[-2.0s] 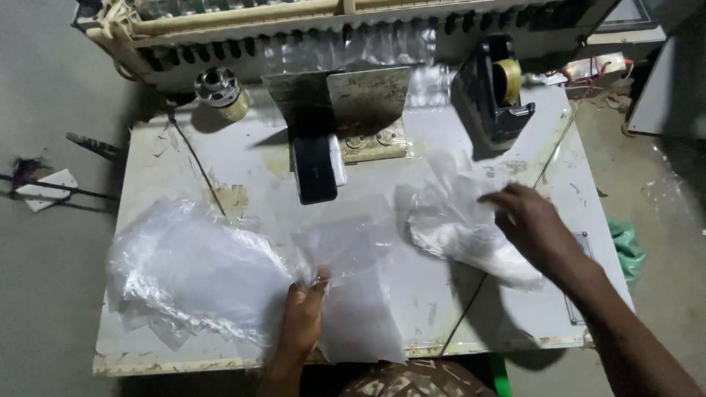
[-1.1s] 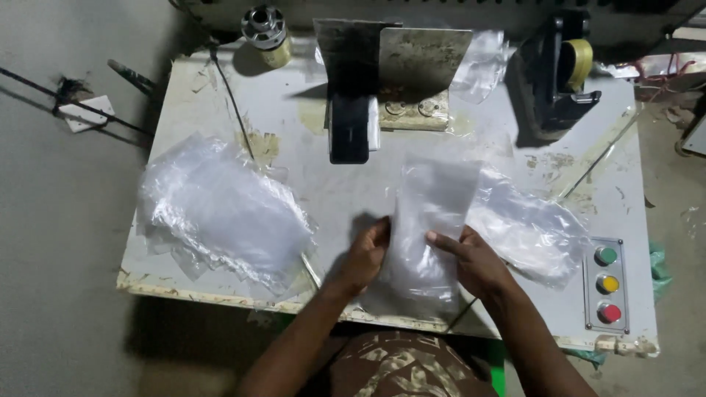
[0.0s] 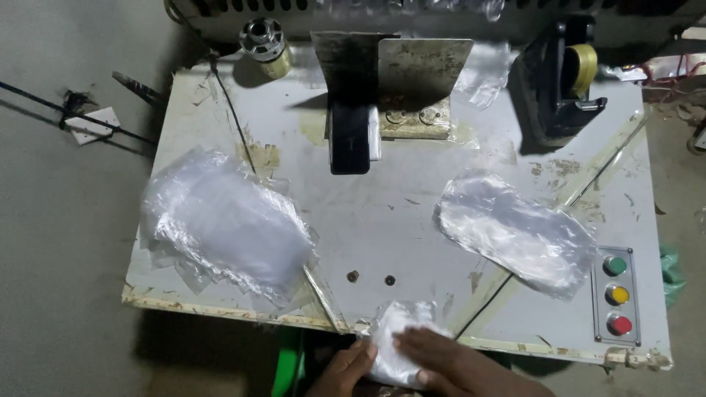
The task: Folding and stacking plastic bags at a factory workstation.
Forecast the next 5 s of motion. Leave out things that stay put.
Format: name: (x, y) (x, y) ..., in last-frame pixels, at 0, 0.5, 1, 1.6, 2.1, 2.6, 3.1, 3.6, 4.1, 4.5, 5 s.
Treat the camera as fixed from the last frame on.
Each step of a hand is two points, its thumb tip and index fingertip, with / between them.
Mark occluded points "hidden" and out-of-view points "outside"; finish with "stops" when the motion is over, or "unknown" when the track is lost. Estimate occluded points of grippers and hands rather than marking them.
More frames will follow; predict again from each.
stack of clear plastic bags: (404, 340) (392, 323) (403, 272) (427, 244) (435, 252) (394, 241) (403, 269) (404, 262) (402, 275) (406, 304) (403, 311)
single clear plastic bag: hidden hidden hidden (270, 292) (372, 269) (376, 245) (407, 269) (404, 262) (402, 275) (406, 304) (403, 311)
left hand: (373, 343)/(398, 343) (399, 315)/(393, 280) (383, 271)/(376, 235) (271, 261)/(279, 261) (345, 282)/(352, 280) (414, 271)/(416, 260) (405, 278)/(399, 236) (418, 300)/(404, 236) (395, 283)/(379, 243) (404, 293)/(401, 284) (398, 293)/(408, 274)
right hand: (415, 374)/(394, 342) (414, 313)/(393, 309) (395, 298)/(417, 234) (419, 257)/(428, 240) (413, 285)/(419, 288) (409, 268)/(405, 268) (419, 263)/(411, 263) (386, 291)/(390, 248) (417, 283)/(417, 249) (423, 300)/(409, 274) (410, 290)/(411, 286)

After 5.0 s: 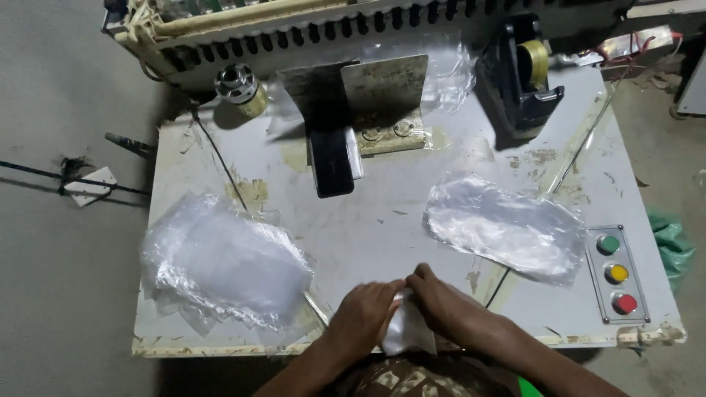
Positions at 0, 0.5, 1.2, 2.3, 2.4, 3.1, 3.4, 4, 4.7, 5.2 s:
stack of clear plastic bags: (406, 322) (404, 268) (426, 266) (517, 232) stops
stack of clear plastic bags: (504, 227) (504, 227) (504, 227) (517, 256) (523, 248) (420, 357) (412, 368) (424, 275) (434, 252) (365, 337)
single clear plastic bag: (406, 322) (404, 268) (426, 266) (517, 232) stops
single clear plastic bag: hidden hidden hidden hidden hidden hidden hidden hidden (281, 319) (351, 299)
left hand: (398, 304)/(404, 284) (416, 300)/(413, 275) (436, 292)/(441, 275) (492, 273)/(468, 256) (502, 266)/(458, 244) (388, 392)/outside outside/(378, 377) (375, 301)/(350, 267) (290, 298)/(283, 302) (380, 316)/(383, 298)
right hand: (410, 301)/(410, 296) (571, 63)/(574, 76) (500, 176)/(499, 156) (504, 249)/(509, 243) (515, 246)/(517, 238) (463, 365)/(435, 350) (434, 391)/(403, 365) (432, 294)/(429, 274) (435, 255)/(433, 234) (375, 339)/(364, 324)

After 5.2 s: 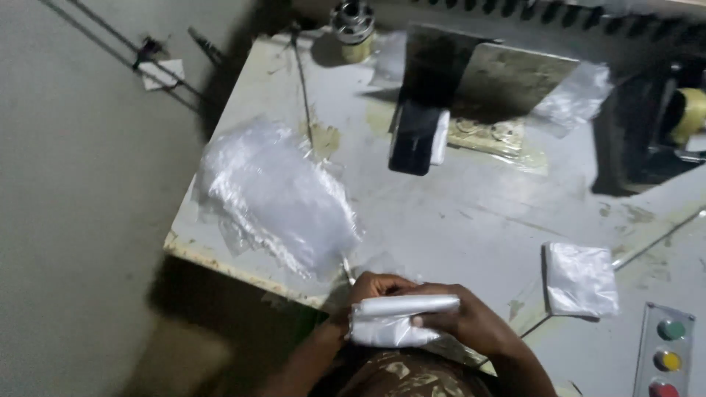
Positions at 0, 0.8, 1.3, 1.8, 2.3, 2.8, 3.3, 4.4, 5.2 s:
stack of clear plastic bags: (399, 319) (438, 250) (445, 272) (440, 261) (444, 272) (441, 317) (447, 272) (496, 264) (572, 292)
single clear plastic bag: (386, 276) (420, 248) (448, 273) (441, 260) (445, 271) (443, 317) (450, 273) (501, 264) (579, 293)
left hand: (411, 303)/(418, 287) (468, 293)/(477, 282) (452, 284)/(446, 240) (431, 277)/(453, 238) (440, 273)/(429, 233) (439, 297)/(440, 295) (437, 279)/(457, 254) (485, 281)/(509, 271) (596, 256)/(598, 237)
right hand: (412, 324)/(401, 306) (466, 289)/(457, 276) (467, 270)/(459, 271) (421, 289)/(446, 244) (458, 279)/(473, 244) (451, 295)/(444, 294) (455, 284)/(448, 274) (638, 193)/(623, 210) (591, 314)/(583, 299)

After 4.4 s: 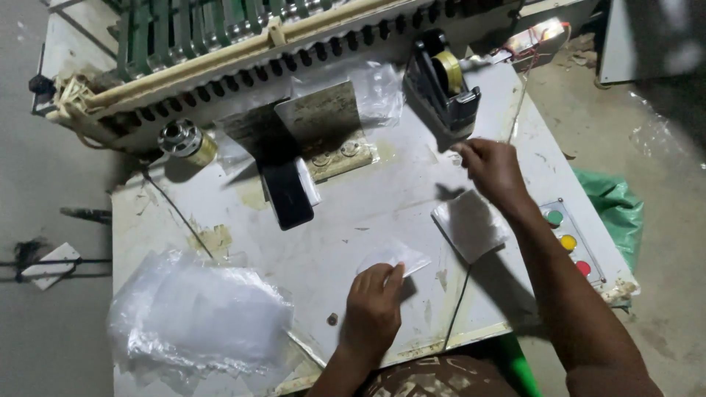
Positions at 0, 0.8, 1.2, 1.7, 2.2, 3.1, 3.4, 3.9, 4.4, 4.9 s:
stack of clear plastic bags: (471, 224) (474, 225) (448, 239) (695, 187) hidden hidden hidden hidden hidden hidden
stack of clear plastic bags: (393, 262) (457, 248) (456, 218) outside hidden hidden hidden hidden hidden hidden
single clear plastic bag: (471, 224) (474, 225) (448, 239) (695, 187) hidden hidden hidden hidden hidden hidden
single clear plastic bag: (393, 262) (457, 248) (456, 218) outside hidden hidden hidden hidden hidden hidden
left hand: (391, 283)/(400, 265) (434, 219)/(435, 201) (451, 214)/(411, 213) (400, 190)/(402, 172) (373, 235)/(376, 223) (368, 233)/(374, 219) stops
right hand: (453, 146)/(457, 162) (482, 255)/(473, 246) (469, 242)/(464, 228) (699, 212)/outside (503, 149)/(538, 113) (418, 105)/(424, 102) (399, 62)/(375, 86) (403, 89)/(385, 96) stops

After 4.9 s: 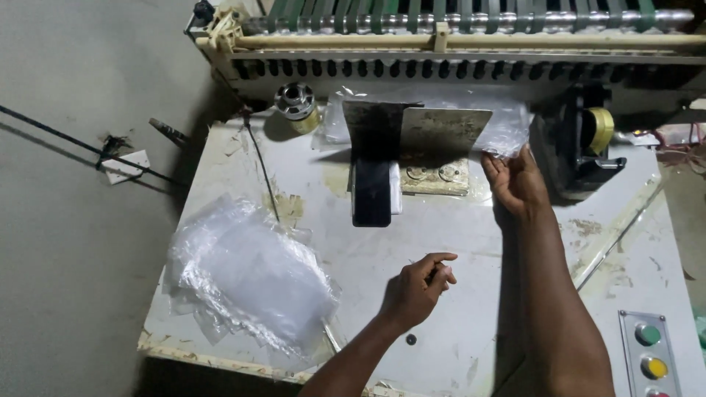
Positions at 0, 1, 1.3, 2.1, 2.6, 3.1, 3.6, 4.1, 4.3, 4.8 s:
stack of clear plastic bags: (502, 127) (501, 121) (496, 122) (565, 336) (342, 385) (350, 334) (406, 304) (453, 298) (465, 391) outside
stack of clear plastic bags: hidden hidden hidden (515, 215) (464, 304) (481, 338) (532, 276) stops
left hand: (445, 270)/(455, 261) (450, 268)/(459, 262) (453, 271)/(460, 266) (541, 292)/(533, 298) (377, 374)/(345, 373) (358, 325)/(350, 323) (397, 290)/(396, 318) (442, 314)/(426, 303) (394, 367)/(426, 367) outside
right hand: (527, 141)/(504, 136) (535, 108)/(490, 123) (482, 131)/(485, 123) (633, 348)/(625, 326) (440, 346)/(420, 279) (493, 326)/(484, 317) (570, 264)/(607, 248) (438, 315)/(459, 321) (471, 394)/(455, 368) outside/(471, 350)

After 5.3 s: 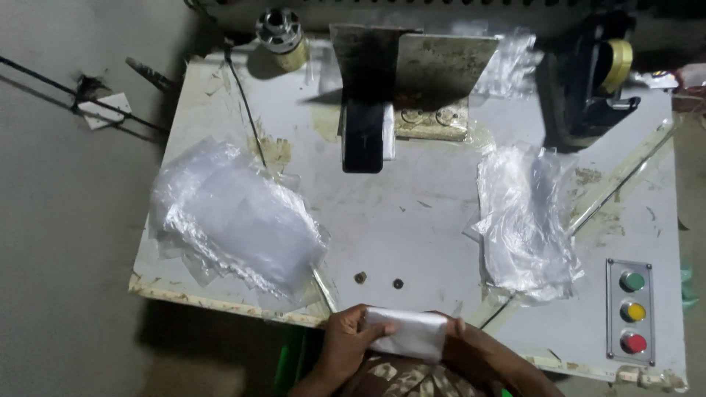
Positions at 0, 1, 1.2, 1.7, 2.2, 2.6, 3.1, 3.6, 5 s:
stack of clear plastic bags: (405, 333) (447, 254) (420, 261) (445, 259) (401, 238) (419, 270) (411, 262) (417, 265) (425, 216)
single clear plastic bag: hidden (283, 291) (285, 288) (383, 258) (383, 238) (424, 270) (411, 262) (417, 265) (425, 216)
left hand: (393, 325)/(374, 331) (302, 272)/(294, 275) (293, 259)/(301, 255) (358, 277)/(377, 266) (421, 277)/(428, 263) (412, 273)/(408, 236) (413, 272)/(411, 233) (394, 274)/(401, 241) (394, 252)/(423, 222)
right hand: (454, 315)/(419, 324) (449, 269)/(454, 258) (420, 275)/(423, 263) (433, 276)/(426, 248) (421, 266)/(408, 267) (431, 260)/(424, 265) (417, 275)/(420, 236) (426, 280)/(440, 241) (624, 90)/(650, 66)

